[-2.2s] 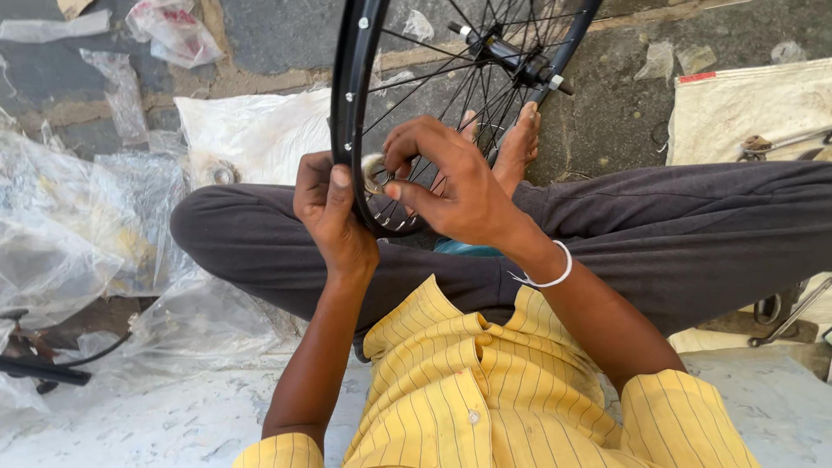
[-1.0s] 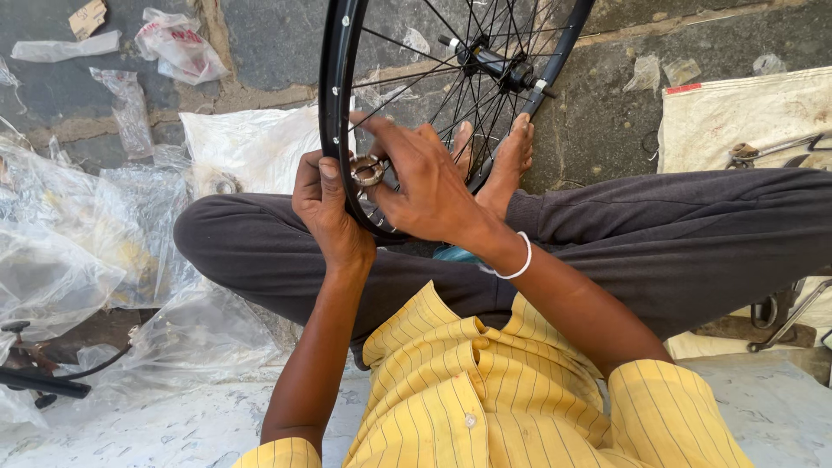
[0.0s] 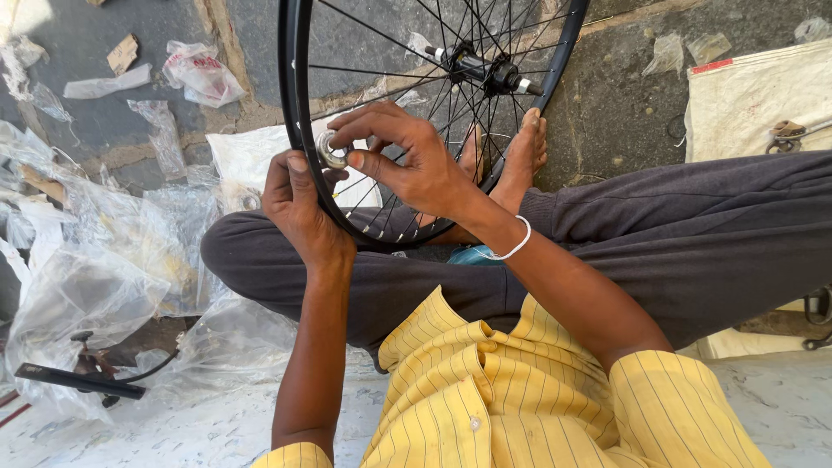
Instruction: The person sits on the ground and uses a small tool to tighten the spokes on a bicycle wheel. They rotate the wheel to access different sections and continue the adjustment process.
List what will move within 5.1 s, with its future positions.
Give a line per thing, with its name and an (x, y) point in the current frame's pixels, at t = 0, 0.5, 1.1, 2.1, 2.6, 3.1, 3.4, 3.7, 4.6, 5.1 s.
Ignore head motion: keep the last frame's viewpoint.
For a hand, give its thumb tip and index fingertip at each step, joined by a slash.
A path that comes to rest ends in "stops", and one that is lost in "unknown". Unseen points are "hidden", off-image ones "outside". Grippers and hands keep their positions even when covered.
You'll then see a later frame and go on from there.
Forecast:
round metal spoke wrench: (334, 149) (333, 154) (335, 158) (340, 165) (357, 167) (355, 164) (356, 171) (357, 166) (352, 157) (346, 174)
left hand: (293, 159)/(313, 162) (292, 161)/(310, 161) (291, 160)/(309, 161) (288, 148)/(310, 151) (320, 171)/(342, 183) (314, 167)/(334, 165) (316, 168)/(337, 168) (318, 166)/(337, 165) (290, 139)/(322, 153) (309, 181)/(327, 185)
right hand: (351, 160)/(336, 142) (335, 165)/(327, 119) (344, 167)/(333, 131) (345, 182)/(336, 150) (364, 190)/(354, 145) (366, 173)/(356, 149) (368, 170)/(359, 145) (376, 173)/(366, 143) (355, 184)/(355, 153) (354, 198)/(341, 146)

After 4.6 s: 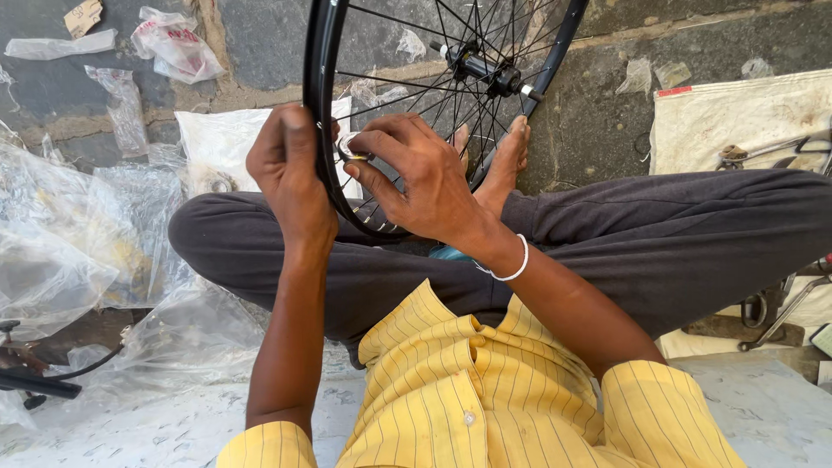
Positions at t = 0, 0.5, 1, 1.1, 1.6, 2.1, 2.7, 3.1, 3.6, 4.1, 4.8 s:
round metal spoke wrench: (355, 147) (348, 163) (348, 167) (351, 161) (352, 163) (356, 168) (346, 162) (349, 162) (363, 163) (373, 168) (361, 179)
left hand: (294, 123)/(323, 140) (308, 169)/(325, 175) (310, 169)/(328, 157) (311, 168)/(328, 153) (319, 172)/(326, 160) (320, 172)/(328, 164) (314, 168)/(326, 160) (318, 167)/(330, 161) (320, 162)/(331, 150) (331, 170)/(349, 180) (326, 174)/(342, 171)
right hand: (356, 174)/(359, 143) (354, 189)/(345, 135) (360, 194)/(354, 152) (362, 191)/(362, 162) (366, 169)/(362, 150) (363, 191)/(349, 138) (366, 187)/(353, 149) (365, 189)/(358, 147) (363, 191)/(360, 154) (382, 185)/(381, 144) (365, 200)/(362, 163)

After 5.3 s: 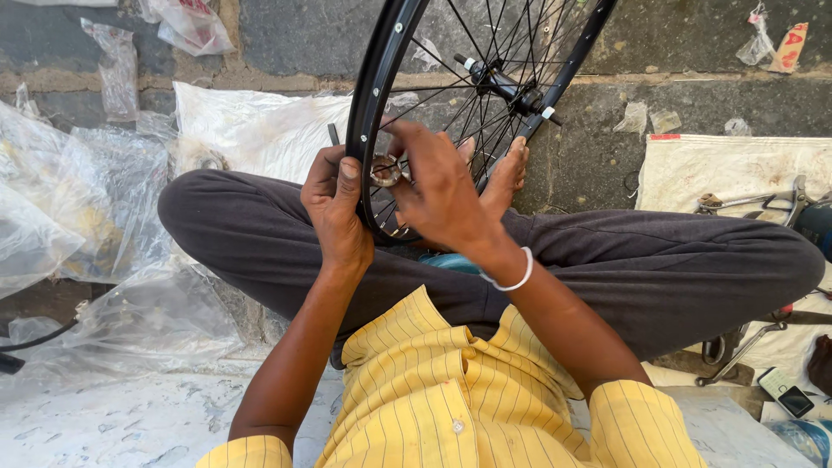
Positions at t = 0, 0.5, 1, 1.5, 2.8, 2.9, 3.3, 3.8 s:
black spoked bicycle wheel: (498, 85) (501, 87) (510, 73) (507, 83) (514, 89) (513, 89) (519, 94) (521, 95)
round metal spoke wrench: (385, 170) (384, 167) (383, 155) (366, 132) (379, 144) (374, 138) (381, 139) (434, 141)
left hand: (347, 165)/(359, 162) (348, 164)/(361, 170) (337, 147)/(347, 150) (320, 130)/(334, 142) (339, 138)/(349, 135) (339, 138)/(350, 130) (350, 139)/(359, 131) (362, 144)/(378, 165)
right hand: (383, 187)/(384, 149) (392, 192)/(392, 165) (387, 173)/(391, 151) (373, 166)/(369, 109) (374, 157)/(386, 118) (381, 172)/(389, 134) (382, 175)/(389, 132) (421, 166)/(429, 126)

